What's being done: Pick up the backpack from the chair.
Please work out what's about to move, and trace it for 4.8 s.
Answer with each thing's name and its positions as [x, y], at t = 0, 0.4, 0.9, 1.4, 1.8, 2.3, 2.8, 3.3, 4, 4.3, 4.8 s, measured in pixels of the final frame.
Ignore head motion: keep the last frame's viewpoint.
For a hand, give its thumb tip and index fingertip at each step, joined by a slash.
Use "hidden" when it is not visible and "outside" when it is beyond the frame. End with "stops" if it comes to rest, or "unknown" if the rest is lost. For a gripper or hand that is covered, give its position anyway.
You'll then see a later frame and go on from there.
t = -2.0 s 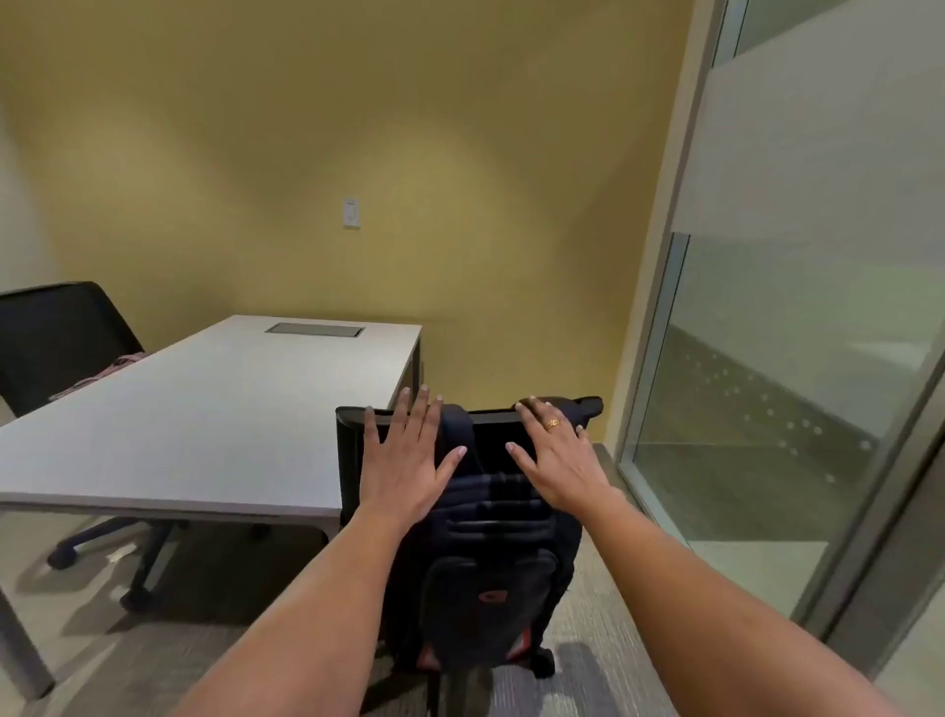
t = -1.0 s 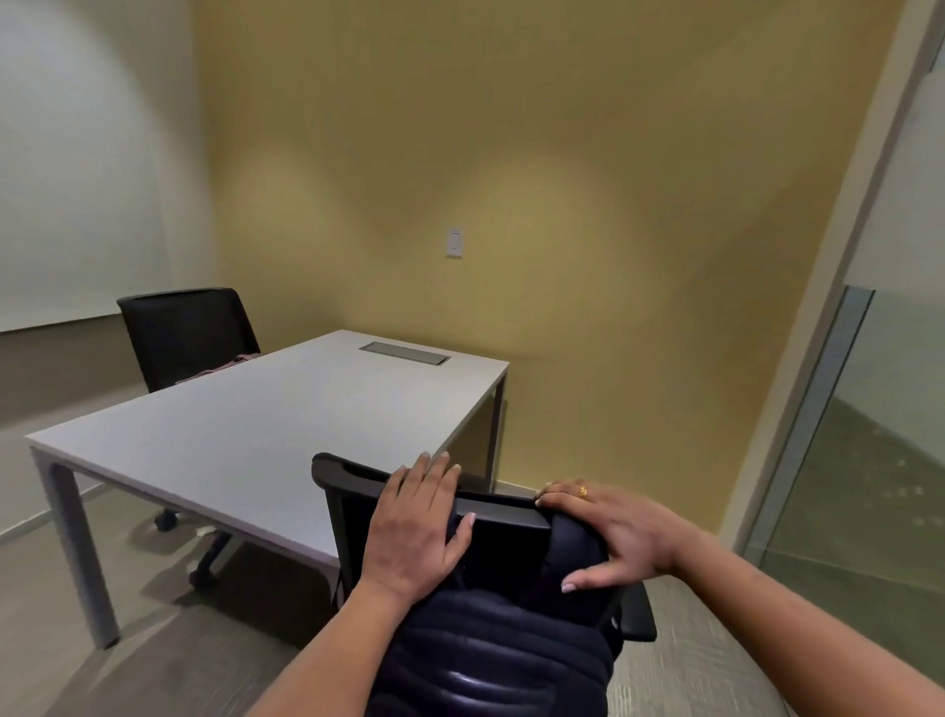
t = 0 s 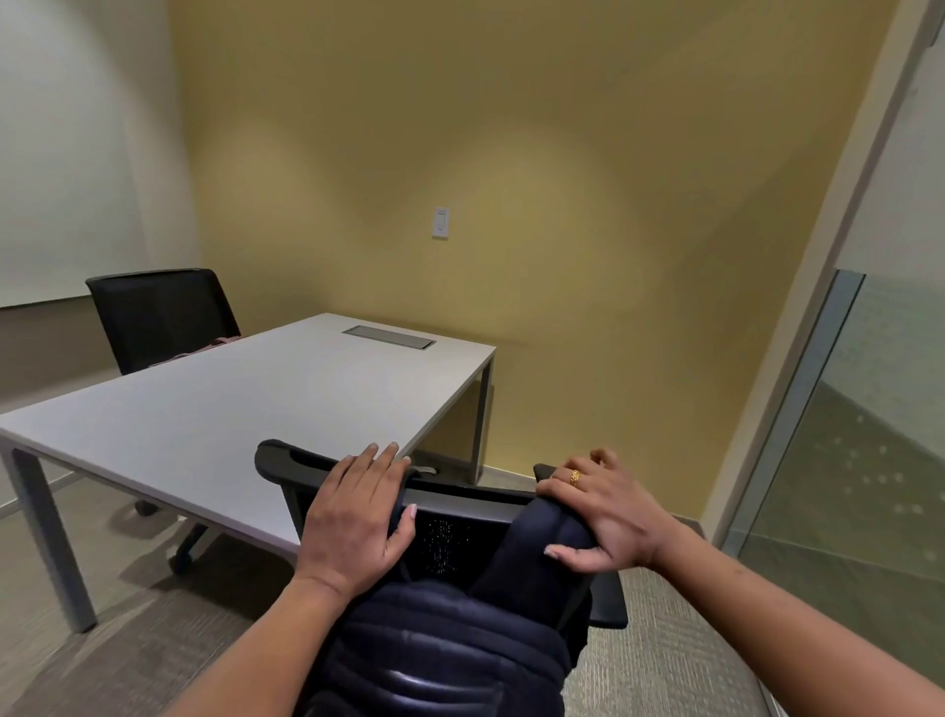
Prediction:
black backpack with red logo: [440, 662] [441, 664] [439, 664] [439, 683] [418, 693] [359, 678] [312, 690] [295, 687] [282, 639] [307, 638] [427, 636]
left hand: [412, 483]/[395, 481] [413, 484]/[394, 482] [413, 489]/[396, 481] [411, 501]/[397, 481] [406, 517]/[392, 485] [255, 485]/[338, 443] [155, 491]/[213, 445] [44, 498]/[130, 467] outside/[116, 442] [127, 505]/[172, 443] [336, 414]/[364, 353]
right hand: [541, 544]/[543, 493] [557, 562]/[569, 505] [574, 487]/[570, 487] [597, 498]/[625, 509] [579, 509]/[618, 531] [475, 488]/[528, 525] [375, 437]/[443, 476] [326, 344]/[424, 393] [234, 72]/[407, 207] [344, 41]/[507, 215] outside

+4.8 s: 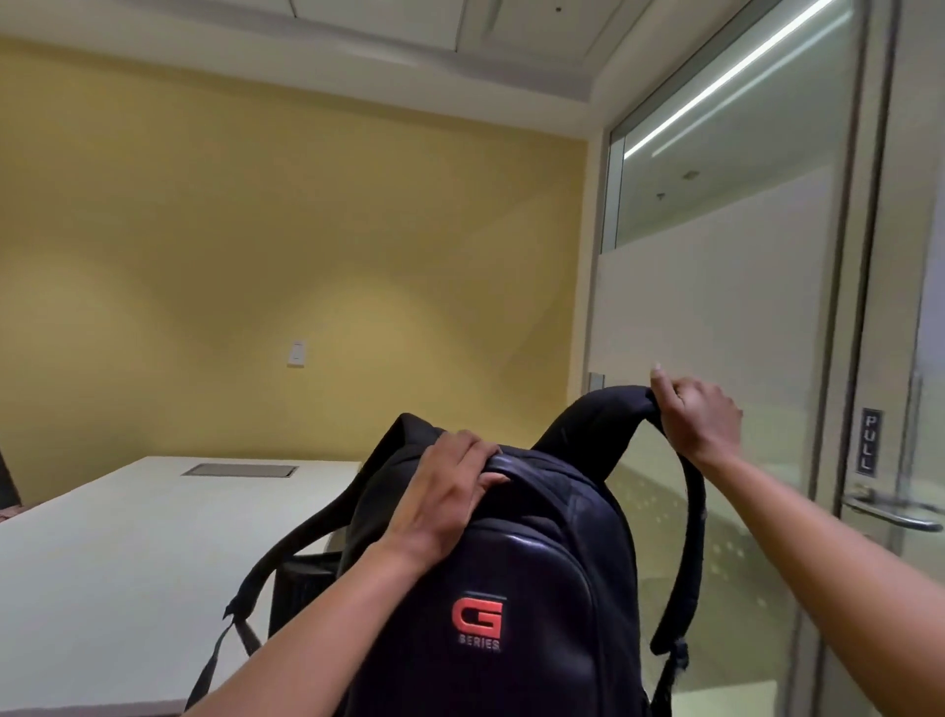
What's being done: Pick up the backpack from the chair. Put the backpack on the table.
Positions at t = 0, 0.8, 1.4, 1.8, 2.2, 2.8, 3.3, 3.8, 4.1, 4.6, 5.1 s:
black backpack with red logo: [495, 606] [675, 632] [757, 594] [735, 549] [687, 510] [623, 464] [584, 442] [512, 422] [469, 411] [404, 398] [343, 394]
left hand: [498, 470]/[490, 448] [684, 489]/[667, 456] [760, 479]/[748, 440] [747, 461]/[722, 443] [689, 437]/[669, 430] [631, 410]/[617, 403] [579, 393]/[567, 391] [509, 381]/[498, 379] [467, 370]/[457, 367] [400, 356]/[388, 355] [339, 348]/[325, 348]
right hand: [653, 367]/[663, 416] [721, 500]/[731, 473] [783, 485]/[778, 467] [751, 470]/[748, 455] [693, 439]/[692, 427] [632, 409]/[632, 402] [581, 393]/[579, 389] [510, 381]/[507, 377] [467, 370]/[465, 366] [399, 356]/[396, 355] [337, 348]/[333, 348]

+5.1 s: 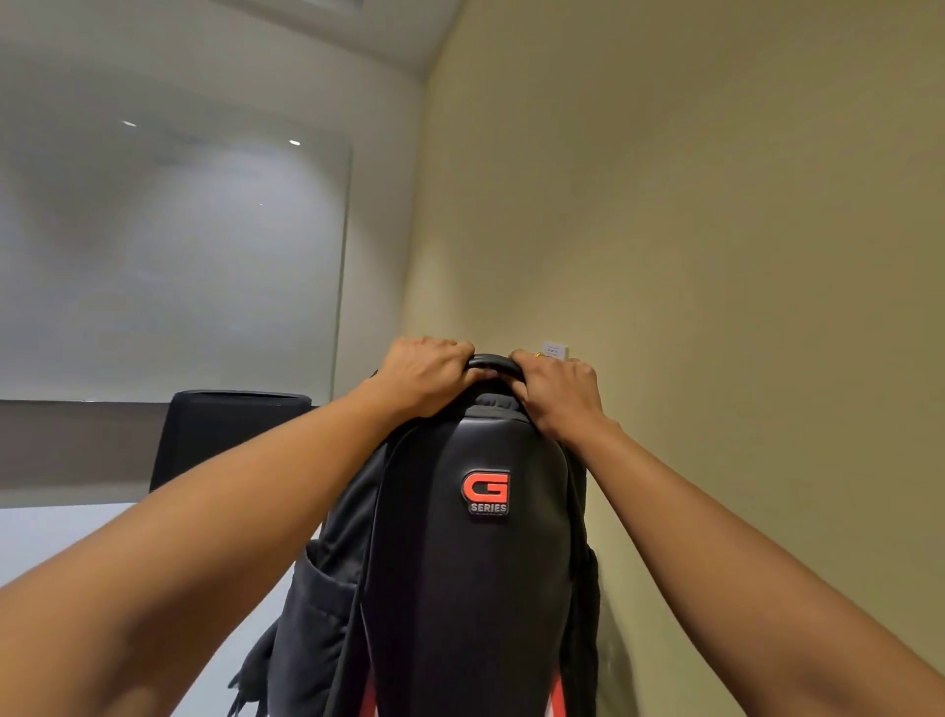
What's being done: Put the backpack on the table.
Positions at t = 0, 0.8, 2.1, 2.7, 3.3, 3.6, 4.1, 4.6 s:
black backpack with red logo: [450, 554] [373, 505] [372, 498] [368, 500] [401, 503] [434, 506] [485, 504] [476, 504]
left hand: [495, 365]/[460, 358] [376, 405]/[373, 379] [392, 423]/[360, 384] [397, 383]/[374, 386] [413, 387]/[398, 385] [477, 398]/[452, 399] [538, 415]/[515, 401] [492, 419]/[486, 395]
right hand: [504, 367]/[513, 366] [398, 403]/[406, 380] [402, 419]/[401, 386] [290, 434]/[384, 403] [361, 447]/[407, 392] [447, 454]/[465, 401] [555, 461]/[554, 427] [498, 506]/[495, 451]

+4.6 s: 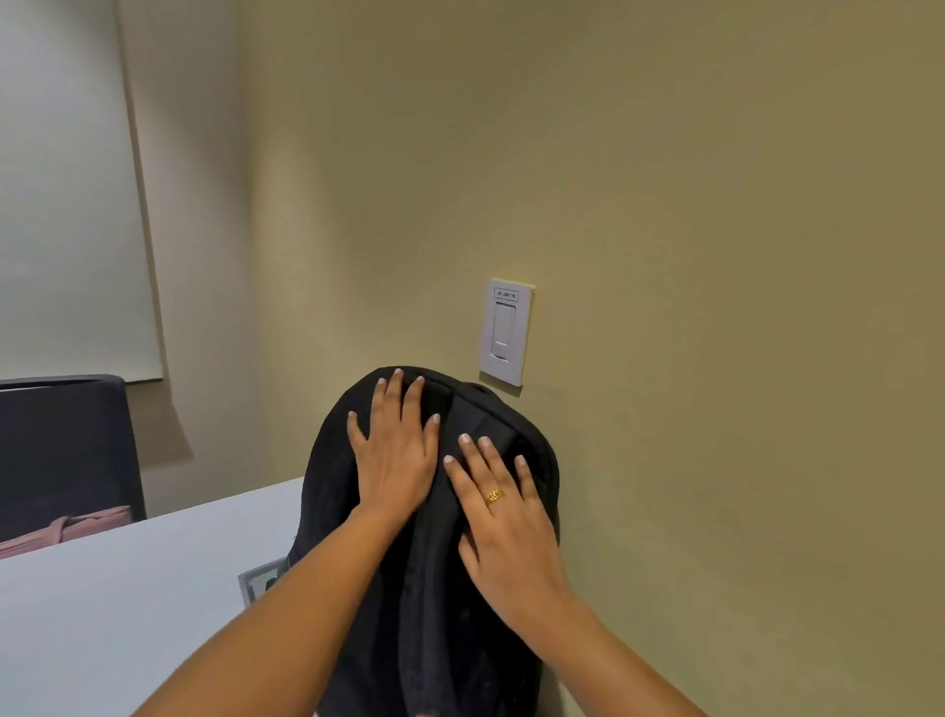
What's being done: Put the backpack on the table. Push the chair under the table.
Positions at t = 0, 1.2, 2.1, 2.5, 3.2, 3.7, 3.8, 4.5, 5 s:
black backpack with red logo: [431, 562] [427, 566] [420, 586] [408, 560] stops
left hand: [431, 411]/[414, 373] [380, 555]/[345, 472] [394, 632]/[370, 554] outside/[410, 618] outside unknown
right hand: [465, 554]/[449, 470] [409, 589]/[399, 502] [427, 642]/[414, 571] outside/[505, 642] outside unknown

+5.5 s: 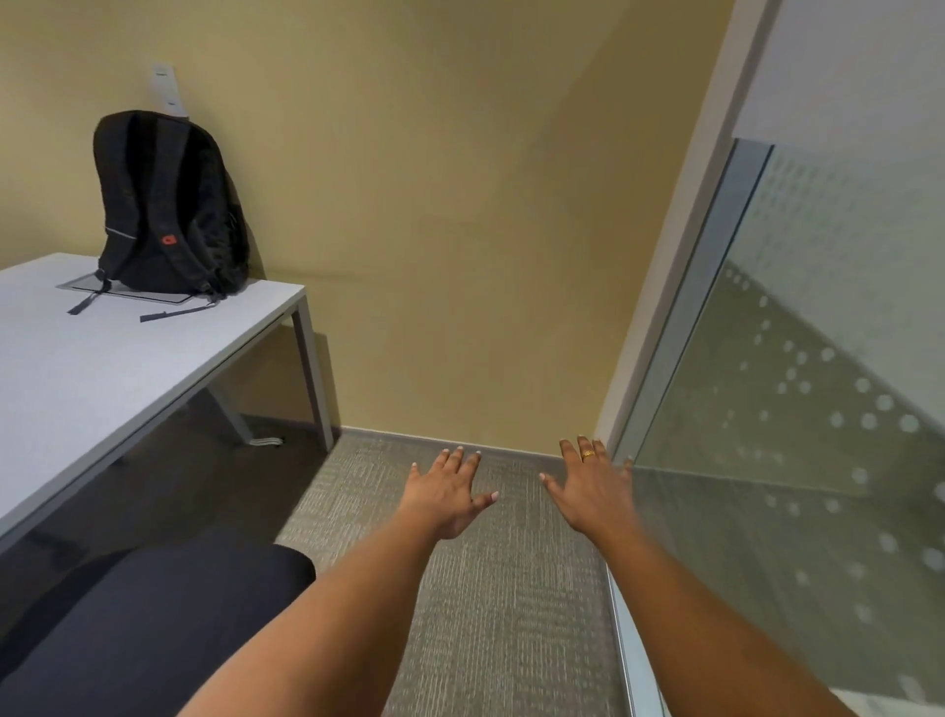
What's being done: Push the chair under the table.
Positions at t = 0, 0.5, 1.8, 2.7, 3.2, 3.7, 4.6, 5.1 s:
black mesh-back office chair: [148, 636] [148, 636] [148, 636] hidden outside outside [69, 583] [208, 451]
left hand: [497, 489]/[474, 445] [467, 683]/[451, 594] unknown
right hand: [539, 465]/[565, 432] [515, 648]/[560, 587] unknown

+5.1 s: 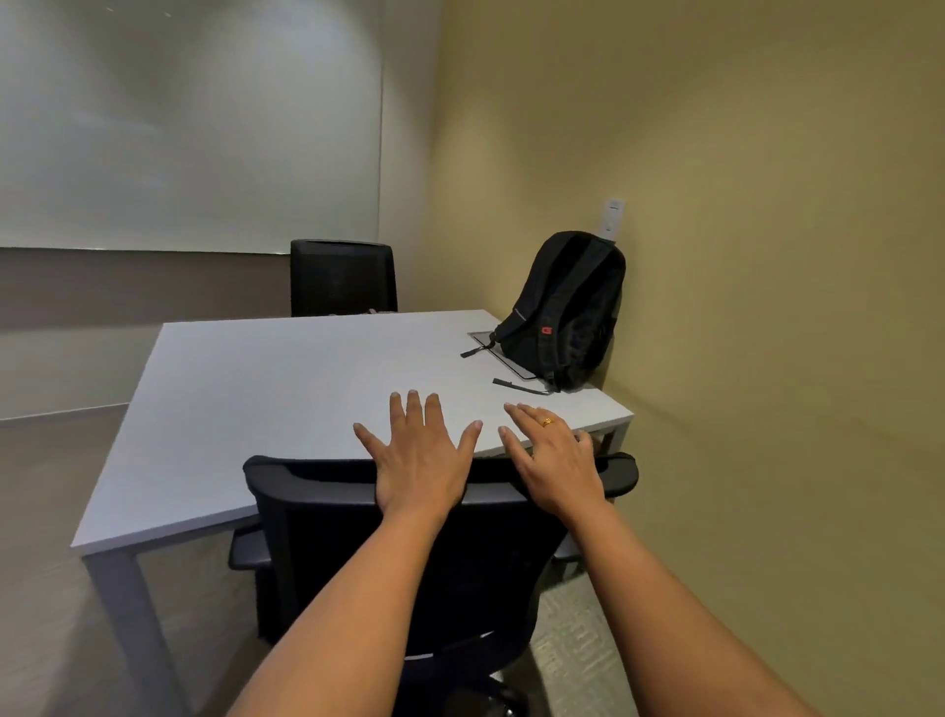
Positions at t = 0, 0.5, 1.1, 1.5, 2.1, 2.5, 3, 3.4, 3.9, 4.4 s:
black mesh-back office chair: [436, 584] [520, 529] [545, 488] [553, 471] [547, 449] [541, 435] [543, 431] [544, 430] [544, 435] [560, 445]
left hand: [475, 419]/[429, 387] [545, 394]/[492, 380] [553, 372]/[501, 364] [564, 361]/[514, 355] [550, 346]/[507, 343] [544, 336]/[504, 336] [546, 332]/[506, 342] [545, 333]/[507, 341] [542, 344]/[512, 336] [566, 375]/[529, 352]
right hand: [503, 425]/[506, 399] [565, 388]/[559, 369] [575, 363]/[569, 350] [576, 355]/[570, 346] [563, 343]/[559, 339] [556, 335]/[554, 332] [556, 333]/[552, 330] [555, 333]/[552, 330] [558, 340]/[554, 335] [562, 365]/[566, 349]

